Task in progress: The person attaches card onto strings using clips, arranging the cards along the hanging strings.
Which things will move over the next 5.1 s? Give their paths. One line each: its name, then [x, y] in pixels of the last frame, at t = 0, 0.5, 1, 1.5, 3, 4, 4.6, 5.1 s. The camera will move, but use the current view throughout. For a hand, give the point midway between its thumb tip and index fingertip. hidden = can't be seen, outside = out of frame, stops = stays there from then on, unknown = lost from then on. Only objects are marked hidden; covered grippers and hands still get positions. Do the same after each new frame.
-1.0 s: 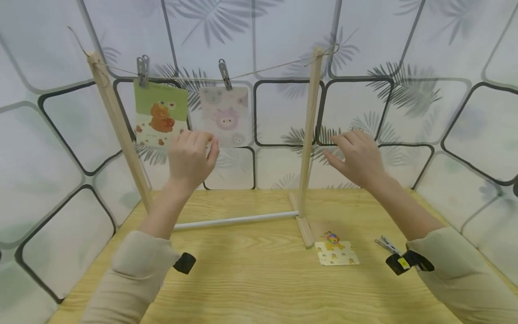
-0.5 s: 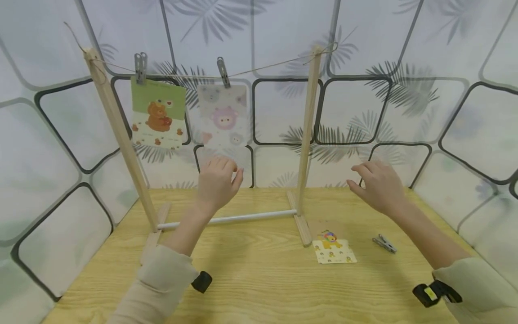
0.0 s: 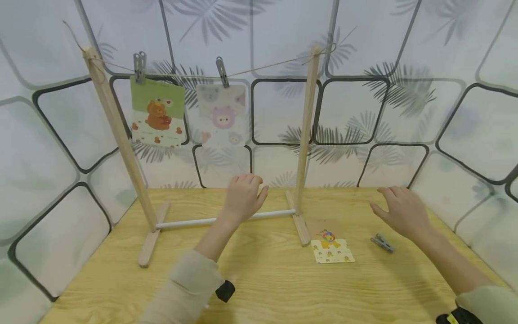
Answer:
yellow-brown cartoon card: [329, 241] [329, 241] [329, 241] [329, 241] [330, 242] [328, 242] [317, 233] [300, 211]
grey clothespin clip: [382, 243] [382, 243] [382, 243] [382, 243] [374, 236] [373, 216] [374, 204] [371, 192]
left hand: [263, 185] [291, 202] [304, 216] [312, 222] [315, 224] [319, 218] [310, 206] [290, 187]
right hand: [375, 199] [379, 216] [379, 229] [377, 235] [374, 234] [372, 213] [373, 199] [370, 190]

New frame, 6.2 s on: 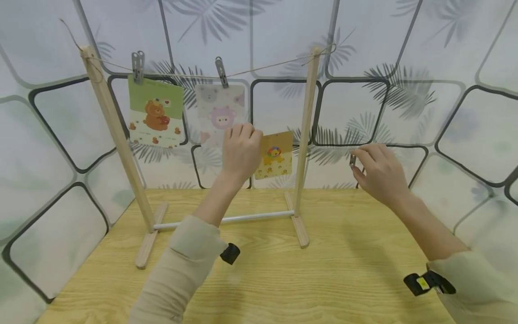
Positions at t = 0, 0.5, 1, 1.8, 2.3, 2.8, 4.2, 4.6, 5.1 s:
yellow-brown cartoon card: [273, 155] [275, 143] [278, 136] [274, 125] [277, 118] [275, 115] [269, 98] [272, 95] [274, 89]
grey clothespin clip: [353, 161] [349, 148] [341, 127] [326, 101] [311, 83] [306, 71] [291, 68] [289, 69] [289, 72]
left hand: [256, 135] [259, 123] [261, 114] [257, 106] [259, 100] [258, 98] [258, 83] [260, 78] [264, 78]
right hand: [353, 158] [349, 146] [341, 125] [327, 98] [312, 81] [311, 67] [295, 65] [294, 67] [293, 70]

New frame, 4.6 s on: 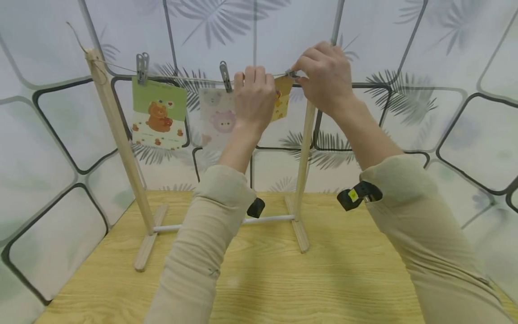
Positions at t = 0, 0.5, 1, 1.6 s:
yellow-brown cartoon card: [274, 99] [277, 93] [281, 111] [277, 109]
left hand: [263, 82] [267, 82] [261, 82] [257, 100]
right hand: [297, 72] [296, 74] [297, 73] [307, 99]

